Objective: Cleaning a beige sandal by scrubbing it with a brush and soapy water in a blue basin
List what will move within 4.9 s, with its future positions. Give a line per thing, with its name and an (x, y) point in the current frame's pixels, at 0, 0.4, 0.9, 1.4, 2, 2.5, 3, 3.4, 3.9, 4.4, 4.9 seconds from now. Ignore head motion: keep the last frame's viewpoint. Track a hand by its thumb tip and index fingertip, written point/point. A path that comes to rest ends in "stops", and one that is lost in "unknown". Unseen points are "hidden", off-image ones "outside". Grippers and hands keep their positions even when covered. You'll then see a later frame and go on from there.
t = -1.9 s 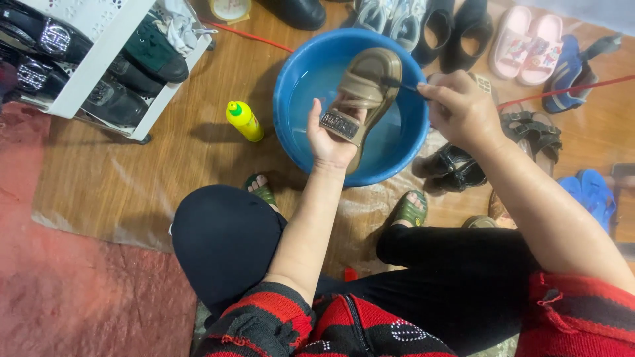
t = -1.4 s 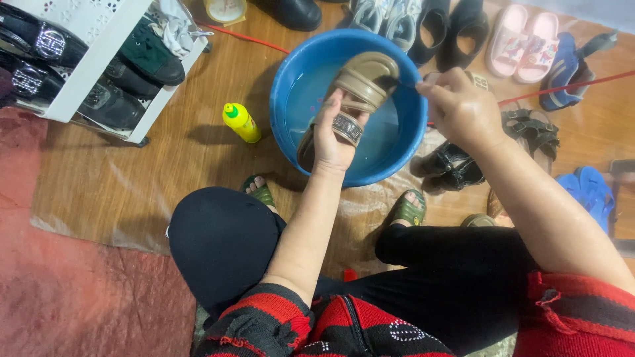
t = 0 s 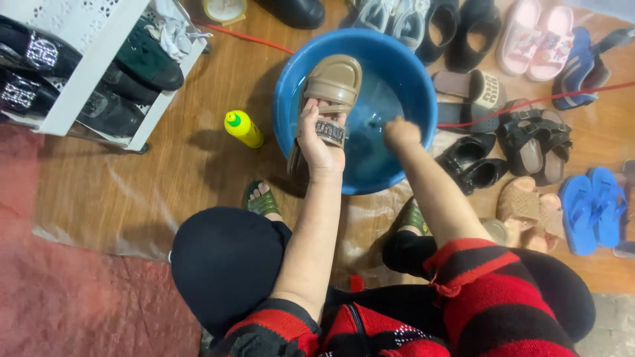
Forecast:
beige platform sandal: (327, 109) (324, 104) (354, 113) (353, 111) (354, 110) (365, 115) (354, 111) (354, 108) (370, 120) (385, 123) (368, 115)
black toothbrush: (382, 125) (398, 77) (401, 81) (411, 85) (413, 85) (408, 87) (411, 92) (412, 88) (418, 84) (426, 88) (414, 108)
left hand: (312, 105)/(313, 93) (312, 104)/(311, 94) (342, 105)/(346, 95) (337, 105)/(344, 95) (332, 105)/(341, 95) (354, 114)/(356, 109) (336, 105)/(339, 103) (328, 105)/(335, 104) (339, 109)/(348, 114) (354, 110)/(360, 114) (340, 104)/(345, 106)
right hand: (391, 132)/(390, 132) (412, 86)/(402, 71) (433, 94)/(419, 84) (446, 94)/(429, 89) (448, 91)/(433, 89) (442, 93)/(423, 92) (446, 94)/(430, 96) (447, 93)/(430, 92) (446, 95)/(434, 88) (450, 100)/(441, 90) (438, 112)/(424, 106)

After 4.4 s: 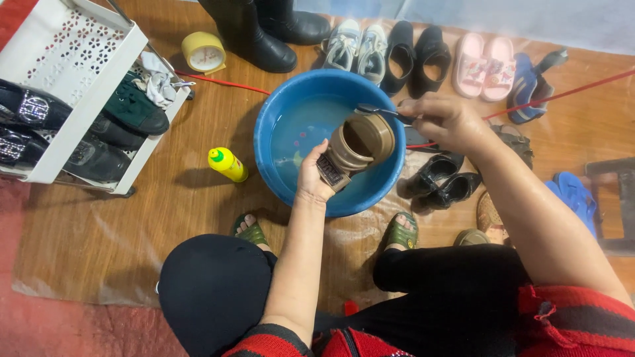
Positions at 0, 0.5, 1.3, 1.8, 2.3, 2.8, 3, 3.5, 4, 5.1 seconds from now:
beige platform sandal: (357, 147) (342, 142) (328, 119) (328, 124) (325, 118) (323, 114) (321, 115) (335, 123) (339, 131) (337, 135)
black toothbrush: (387, 113) (379, 130) (366, 160) (364, 149) (363, 151) (352, 147) (352, 145) (355, 142) (353, 145) (349, 152)
left hand: (328, 138)/(334, 141) (315, 134)/(321, 135) (301, 119)/(305, 120) (302, 122)/(307, 123) (290, 126)/(300, 115) (265, 129)/(300, 101) (262, 132)/(298, 102) (271, 134)/(323, 107) (281, 137)/(334, 113) (304, 133)/(338, 116)
right hand: (409, 121)/(400, 113) (401, 133)/(387, 128) (389, 152)/(377, 150) (384, 146)/(377, 143) (385, 151)/(372, 145) (376, 154)/(365, 143) (378, 154)/(367, 142) (381, 149)/(368, 138) (377, 151)/(364, 141) (362, 159)/(355, 148)

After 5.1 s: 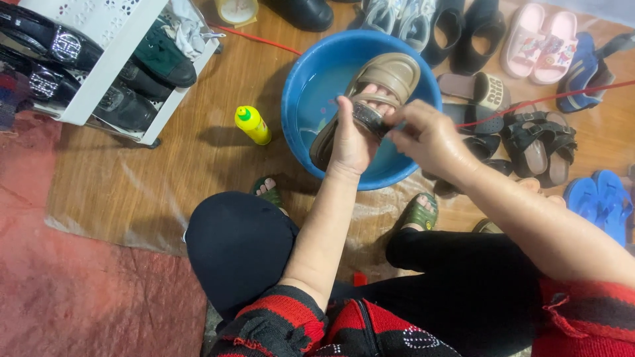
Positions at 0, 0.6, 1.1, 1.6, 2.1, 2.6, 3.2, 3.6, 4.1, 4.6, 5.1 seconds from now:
beige platform sandal: (371, 104) (347, 101) (351, 105) (372, 110) (378, 112) (377, 112) (388, 115) (380, 114) (379, 111) (387, 112) (389, 109)
black toothbrush: (382, 123) (401, 139) (428, 107) (433, 104) (439, 93) (442, 101) (422, 92) (427, 107) (424, 106) (423, 107) (435, 104)
left hand: (337, 98)/(374, 84) (309, 93)/(348, 81) (320, 93)/(348, 86) (340, 95)/(367, 95) (347, 97)/(372, 99) (347, 98)/(374, 98) (370, 107)/(401, 105) (337, 100)/(380, 94) (333, 99)/(379, 85) (322, 104)/(372, 96) (321, 105)/(368, 94)
right hand: (395, 132)/(389, 120) (417, 143)/(415, 145) (460, 105)/(445, 105) (463, 102)/(449, 95) (468, 88)/(451, 85) (477, 99)/(460, 92) (460, 100)/(446, 91) (468, 110)/(451, 101) (460, 108)/(445, 99) (461, 111)/(446, 97) (472, 106)/(460, 96)

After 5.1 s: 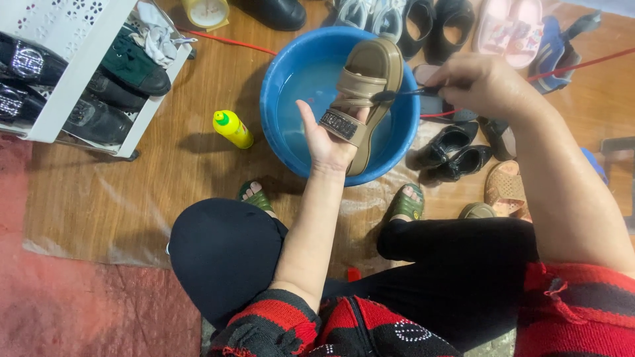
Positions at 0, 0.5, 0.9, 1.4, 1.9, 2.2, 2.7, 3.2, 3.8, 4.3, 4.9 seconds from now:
beige platform sandal: (364, 101) (369, 107) (361, 105) (350, 102) (350, 105) (349, 114) (351, 106) (349, 108) (350, 103) (356, 106) (365, 96)
black toothbrush: (409, 93) (385, 102) (385, 103) (373, 105) (389, 108) (357, 113) (391, 88) (374, 98) (330, 114) (346, 134) (334, 124)
left hand: (296, 101)/(343, 87) (319, 98)/(370, 82) (310, 99)/(370, 79) (361, 109)/(383, 79) (389, 121)/(395, 105) (392, 130)/(396, 128) (382, 124)/(387, 111) (387, 121)/(387, 119) (361, 96)/(367, 91) (372, 127)/(375, 105) (349, 105)/(342, 92)
right hand: (444, 92)/(431, 84) (419, 101)/(406, 94) (416, 108)/(409, 97) (408, 104)/(399, 98) (427, 111)/(414, 101) (393, 112)/(378, 104) (419, 89)/(409, 82) (407, 95)/(395, 94) (349, 143)/(351, 123) (385, 102)/(392, 95) (382, 111)/(381, 102)

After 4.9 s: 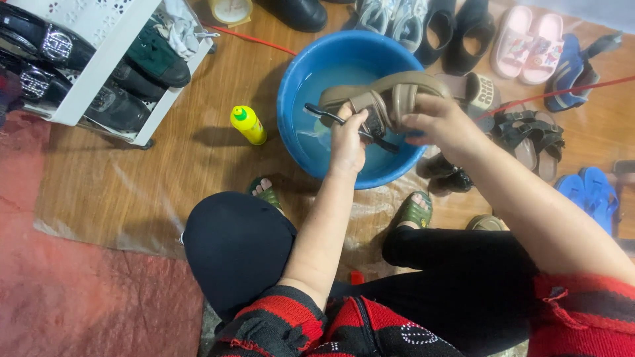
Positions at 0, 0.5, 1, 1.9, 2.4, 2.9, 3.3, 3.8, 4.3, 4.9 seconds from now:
beige platform sandal: (385, 101) (388, 99) (464, 70) (466, 90) (450, 89) (452, 84) (449, 80) (442, 81) (437, 83) (448, 74)
black toothbrush: (351, 127) (355, 118) (319, 16) (335, 86) (406, 74) (405, 70) (393, 70) (350, 55) (402, 71) (351, 61)
left hand: (368, 109)/(362, 96) (381, 114)/(381, 95) (332, 38)/(325, 28) (319, 86)/(318, 86) (369, 93)/(384, 81) (368, 92)/(382, 75) (361, 93)/(374, 75) (330, 77)/(333, 63) (368, 95)/(380, 77) (335, 84)/(338, 74)
right hand: (402, 117)/(401, 108) (397, 123)/(392, 106) (484, 106)/(477, 69) (505, 94)/(475, 80) (476, 100)/(454, 83) (475, 108)/(457, 84) (470, 109)/(452, 82) (482, 103)/(451, 81) (479, 107)/(446, 84) (516, 93)/(469, 76)

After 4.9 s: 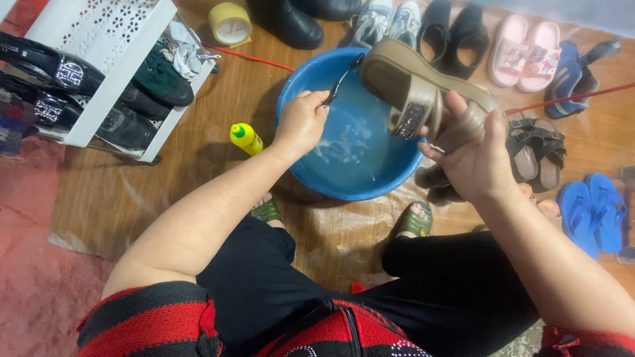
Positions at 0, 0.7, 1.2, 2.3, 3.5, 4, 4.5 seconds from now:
black toothbrush: (339, 83) (361, 124) (346, 106) (380, 111) (368, 83) (352, 77) (374, 118)
left hand: (324, 105)/(327, 95) (351, 135)/(353, 130) (337, 118)/(344, 114) (347, 120)/(359, 110) (337, 97)/(348, 83) (326, 97)/(334, 83) (342, 119)/(357, 112)
right hand: (496, 113)/(452, 96) (502, 110)/(452, 94) (512, 103)/(462, 90) (524, 99)/(461, 99) (518, 100)/(453, 109) (528, 101)/(458, 104) (514, 102)/(434, 105)

